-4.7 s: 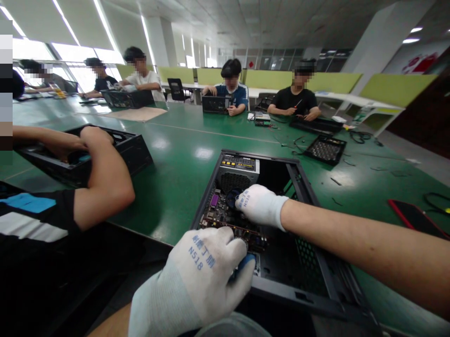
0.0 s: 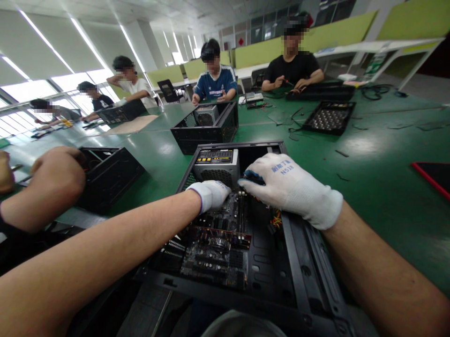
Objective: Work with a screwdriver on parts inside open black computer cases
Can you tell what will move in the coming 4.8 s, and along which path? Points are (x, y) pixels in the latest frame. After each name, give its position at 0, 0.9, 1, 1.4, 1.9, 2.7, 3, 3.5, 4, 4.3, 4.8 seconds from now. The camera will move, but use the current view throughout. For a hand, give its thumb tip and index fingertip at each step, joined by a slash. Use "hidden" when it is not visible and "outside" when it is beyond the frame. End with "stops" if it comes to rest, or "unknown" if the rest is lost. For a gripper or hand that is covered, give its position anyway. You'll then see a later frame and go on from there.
black computer case: (233, 231) (233, 231) (233, 231) (234, 231) (234, 231) (235, 231) (235, 231) (235, 233) (221, 225) (197, 218) (135, 196)
left hand: (224, 207)/(227, 199) (223, 207)/(227, 198) (223, 207)/(227, 199) (224, 202)/(228, 192) (224, 207)/(228, 199) (221, 210)/(229, 199) (223, 208)/(231, 197) (218, 216)/(228, 200) (230, 206)/(228, 197) (185, 226)/(185, 225) (168, 220)/(174, 221)
right hand: (241, 183)/(249, 175) (242, 184)/(249, 175) (242, 183)/(250, 175) (241, 183)/(250, 175) (242, 184)/(249, 176) (241, 183)/(249, 176) (241, 184)/(249, 176) (239, 181)/(247, 177) (292, 192)/(299, 173) (254, 184)/(258, 165) (159, 175)/(165, 164)

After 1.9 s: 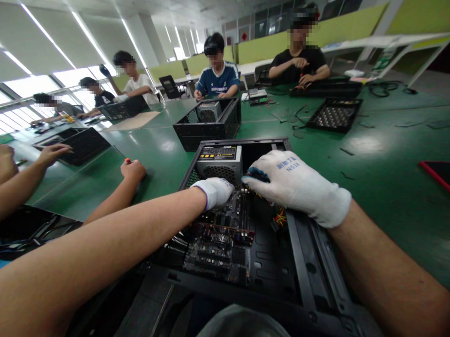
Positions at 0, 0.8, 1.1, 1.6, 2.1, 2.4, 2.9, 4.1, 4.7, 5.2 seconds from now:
black computer case: (237, 228) (238, 228) (238, 228) (239, 229) (232, 220) (212, 212) (143, 192) (91, 176) stops
black computer case: (208, 124) (208, 124) (208, 124) (208, 124) (208, 124) (208, 124) (208, 124) (216, 176) (235, 211) (236, 214)
left hand: (226, 205)/(231, 196) (223, 207)/(231, 196) (225, 205)/(233, 195) (221, 213)/(230, 197) (233, 203)/(232, 194) (190, 222)/(189, 221) (171, 216)/(177, 217) (188, 230)/(190, 231) (203, 242)/(201, 244) (209, 254)/(203, 259)
right hand: (245, 181)/(252, 173) (245, 180)/(252, 173) (244, 181)/(252, 173) (243, 177)/(251, 174) (297, 190)/(303, 170) (259, 181)/(262, 162) (161, 171)/(167, 161) (211, 194)/(229, 191) (256, 289)/(263, 285) (261, 290)/(261, 263)

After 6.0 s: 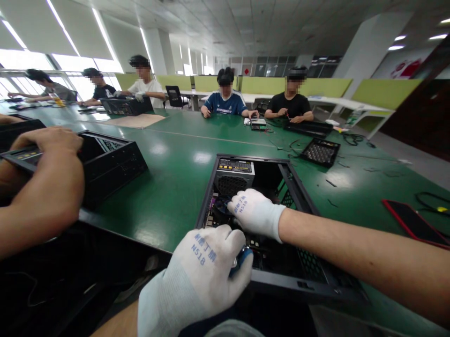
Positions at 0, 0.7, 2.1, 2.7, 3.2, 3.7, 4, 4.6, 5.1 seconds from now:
CPU cooler fan with blue center: (224, 208) (229, 202) (266, 188) hidden hidden hidden hidden hidden hidden
left hand: (244, 251)/(236, 257) (244, 250)/(237, 255) (244, 253)/(241, 247) (238, 214)/(240, 203) (232, 214)/(238, 206) (235, 210)/(236, 205) (231, 211)/(232, 206) stops
right hand: (237, 219)/(235, 214) (244, 210)/(237, 205) (260, 181)/(269, 180) (266, 182)/(269, 182) (266, 186)/(268, 181) stops

